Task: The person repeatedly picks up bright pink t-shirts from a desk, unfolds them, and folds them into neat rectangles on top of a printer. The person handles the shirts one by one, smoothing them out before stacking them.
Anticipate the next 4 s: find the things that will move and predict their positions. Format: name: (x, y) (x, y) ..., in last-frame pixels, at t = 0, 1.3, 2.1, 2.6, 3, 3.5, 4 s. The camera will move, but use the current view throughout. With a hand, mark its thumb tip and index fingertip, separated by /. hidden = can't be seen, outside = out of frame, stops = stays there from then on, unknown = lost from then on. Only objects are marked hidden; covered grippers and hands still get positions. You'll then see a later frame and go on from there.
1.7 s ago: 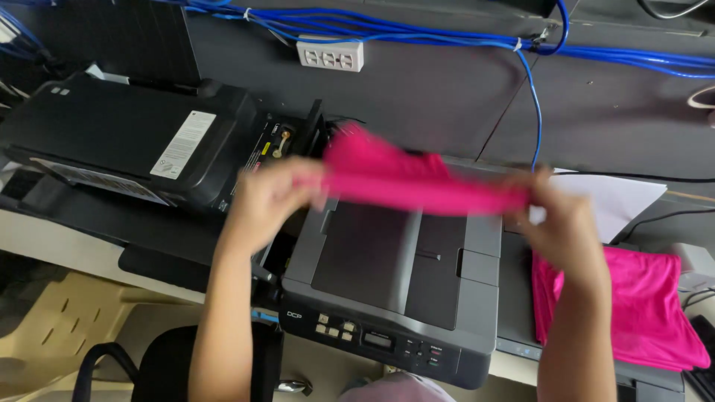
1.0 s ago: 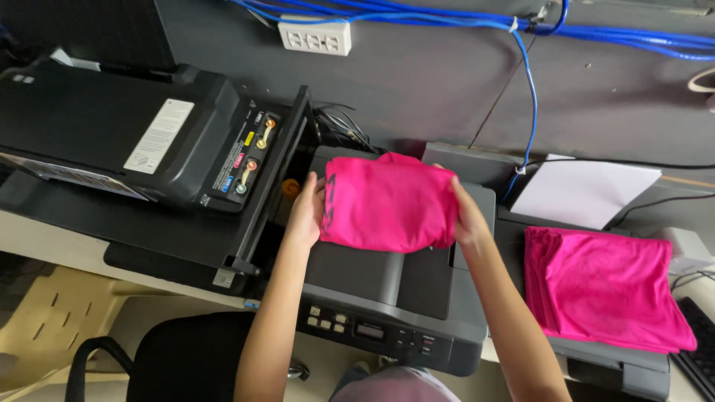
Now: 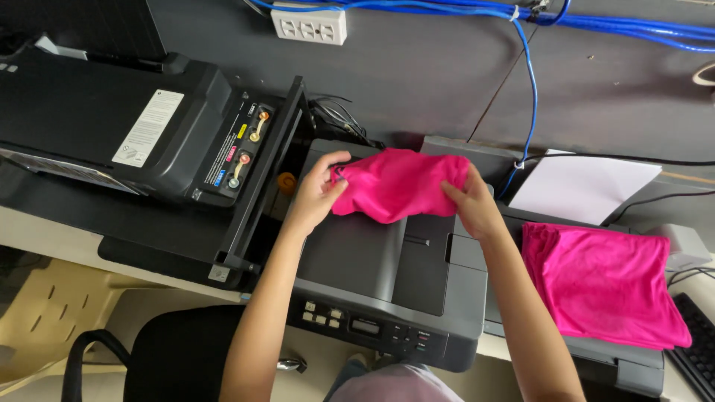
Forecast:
pink t-shirt with black lettering: (399, 185) (406, 178) (414, 162) (404, 180) (396, 160) (364, 196) (370, 228)
left hand: (347, 186)/(344, 153) (332, 131)/(343, 111) (345, 123)/(349, 123) (362, 158)/(363, 133) (341, 121)/(342, 112) (290, 203)/(300, 205) (319, 200)/(314, 188)
right hand: (440, 185)/(442, 159) (458, 112)/(454, 100) (474, 103)/(472, 91) (449, 170)/(439, 140) (450, 130)/(452, 112) (444, 228)/(428, 217) (411, 195)/(408, 179)

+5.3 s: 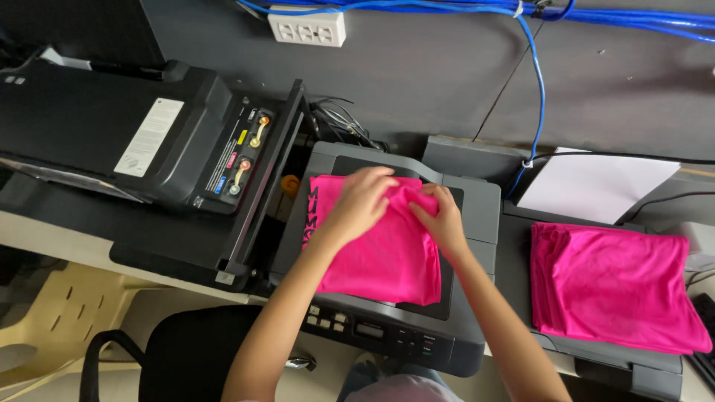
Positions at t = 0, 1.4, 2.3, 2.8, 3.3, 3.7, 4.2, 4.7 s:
pink t-shirt with black lettering: (377, 246) (370, 255) (373, 260) (377, 259) (377, 260) (374, 255) (383, 253) (406, 254)
left hand: (384, 197)/(390, 180) (396, 239)/(393, 223) (382, 239)/(384, 226) (403, 237)/(403, 224) (405, 234)/(410, 221) (411, 227)/(426, 209) (416, 215)/(430, 187) (420, 219)/(438, 196)
right hand: (413, 205)/(421, 194) (419, 213)/(417, 201) (419, 221)/(420, 208) (437, 212)/(440, 207) (434, 218)/(433, 211) (425, 211)/(432, 200) (434, 204)/(440, 197) (427, 248)/(444, 217)

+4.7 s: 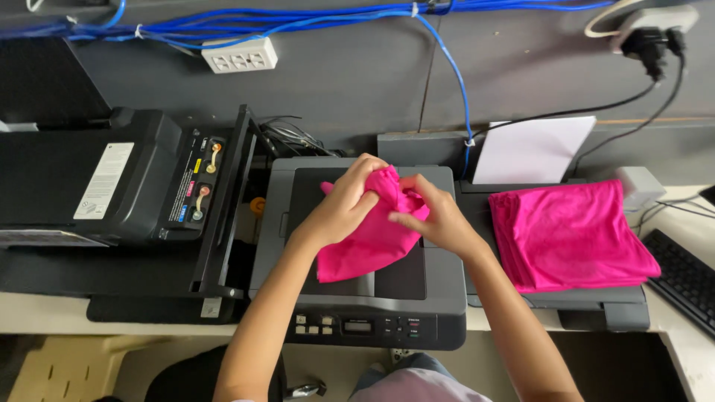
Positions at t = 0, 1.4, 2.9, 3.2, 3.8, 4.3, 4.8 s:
pink t-shirt with black lettering: (372, 229) (638, 274) (575, 226) (607, 225) (585, 223) (588, 223) (592, 219)
left hand: (377, 194)/(388, 171) (662, 249)/(665, 202) (517, 201)/(500, 191) (558, 205)/(549, 180) (604, 247)/(563, 191) (592, 244)/(560, 189) (574, 236)/(556, 195)
right hand: (390, 221)/(400, 191) (651, 229)/(667, 213) (627, 221)/(631, 207) (642, 213)/(665, 184) (580, 228)/(607, 176) (583, 222)/(594, 191) (581, 233)/(591, 204)

